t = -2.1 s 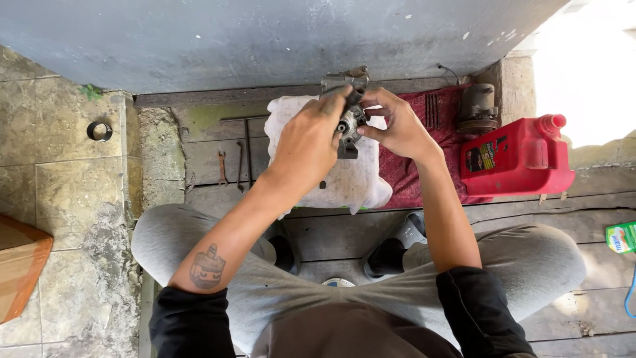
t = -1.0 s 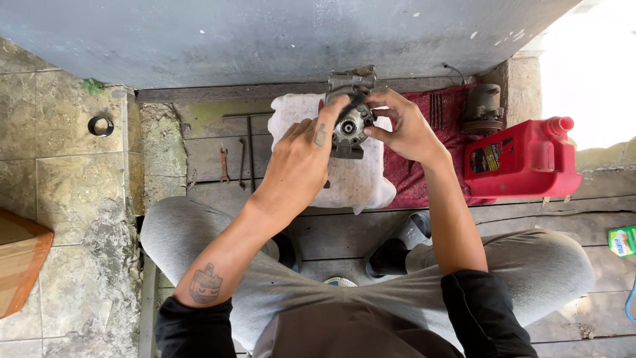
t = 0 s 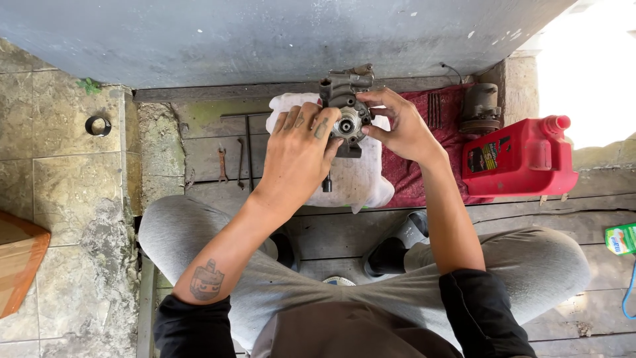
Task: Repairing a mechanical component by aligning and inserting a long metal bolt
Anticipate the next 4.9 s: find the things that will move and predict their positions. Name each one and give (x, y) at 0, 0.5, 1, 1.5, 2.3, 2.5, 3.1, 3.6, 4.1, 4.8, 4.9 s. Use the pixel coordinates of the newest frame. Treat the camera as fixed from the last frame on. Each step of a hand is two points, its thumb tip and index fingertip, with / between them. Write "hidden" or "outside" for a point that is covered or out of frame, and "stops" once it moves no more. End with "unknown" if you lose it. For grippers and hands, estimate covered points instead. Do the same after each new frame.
left hand: (338, 139)/(336, 116) (334, 136)/(345, 133) (322, 140)/(335, 117) (322, 135)/(352, 119) (333, 163)/(332, 145) (314, 146)/(329, 139) (328, 144)/(340, 144) (358, 153)/(324, 132) (313, 148)/(332, 122) (321, 134)/(324, 138) (323, 136)/(329, 137)

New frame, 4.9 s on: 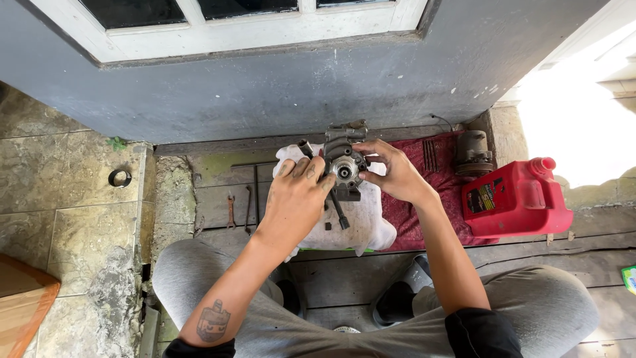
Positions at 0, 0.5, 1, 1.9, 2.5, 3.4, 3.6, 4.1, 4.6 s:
left hand: (324, 178)/(329, 179) (311, 194)/(334, 166) (325, 180)/(329, 187) (305, 193)/(333, 153) (325, 180)/(331, 183) (338, 196)/(329, 176) (320, 191)/(343, 176) (323, 183)/(334, 177) (323, 182)/(331, 172)

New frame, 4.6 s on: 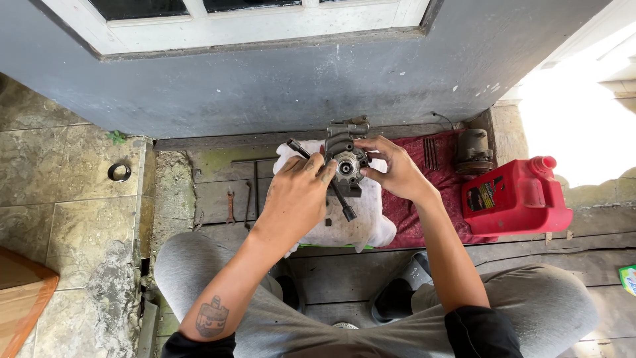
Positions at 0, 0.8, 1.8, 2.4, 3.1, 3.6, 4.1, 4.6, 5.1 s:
left hand: (325, 177)/(333, 167) (312, 181)/(338, 154) (361, 191)/(333, 176) (314, 181)/(329, 168) (352, 182)/(316, 154) (318, 180)/(334, 149) (334, 190)/(342, 187) (357, 191)/(325, 168) (315, 180)/(338, 145)

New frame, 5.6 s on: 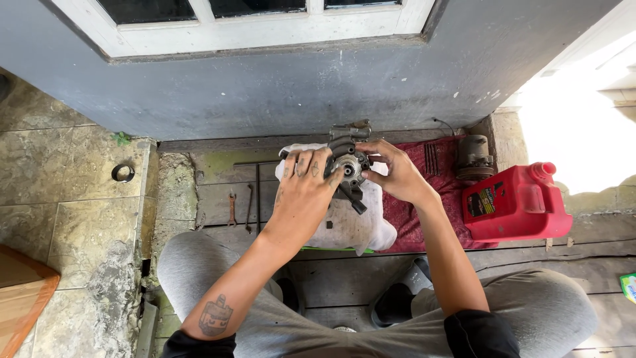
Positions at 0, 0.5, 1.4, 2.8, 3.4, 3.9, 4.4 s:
left hand: (328, 177)/(338, 172) (353, 185)/(320, 170) (330, 179)/(343, 173) (325, 191)/(353, 177) (353, 183)/(330, 150) (334, 187)/(339, 174) (316, 184)/(341, 147)

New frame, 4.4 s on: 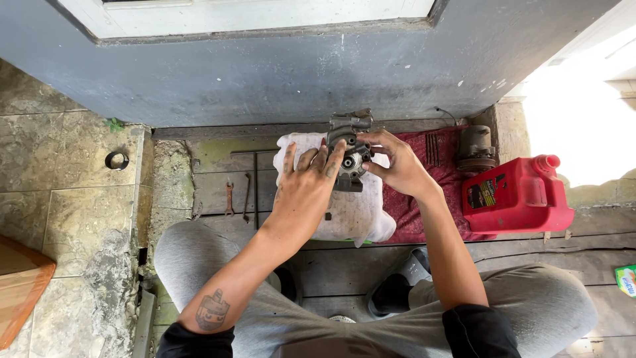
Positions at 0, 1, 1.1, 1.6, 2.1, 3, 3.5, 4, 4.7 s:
left hand: (316, 179)/(342, 140) (365, 179)/(336, 163) (363, 181)/(336, 166) (319, 186)/(340, 159) (329, 175)/(337, 168) (331, 177)/(327, 132) (309, 172)/(327, 132) (326, 158)/(335, 153) (329, 181)/(345, 151)

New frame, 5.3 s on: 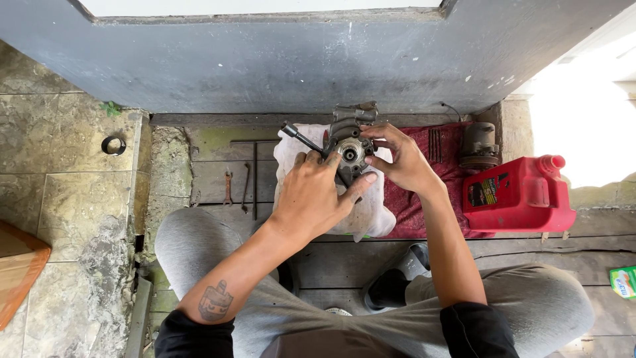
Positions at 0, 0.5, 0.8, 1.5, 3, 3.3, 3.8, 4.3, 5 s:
left hand: (374, 178)/(338, 160) (335, 187)/(335, 161) (314, 180)/(334, 149) (317, 167)/(352, 134) (348, 164)/(341, 153) (345, 162)/(343, 157) (355, 173)/(341, 161) (336, 176)/(344, 161) (367, 163)/(318, 147)
right hand: (364, 160)/(361, 135) (366, 159)/(362, 137) (364, 159)/(362, 137) (365, 157)/(363, 141) (345, 176)/(348, 123) (343, 176)/(349, 124) (344, 175)/(354, 121) (344, 172)/(355, 121) (348, 168)/(353, 122)

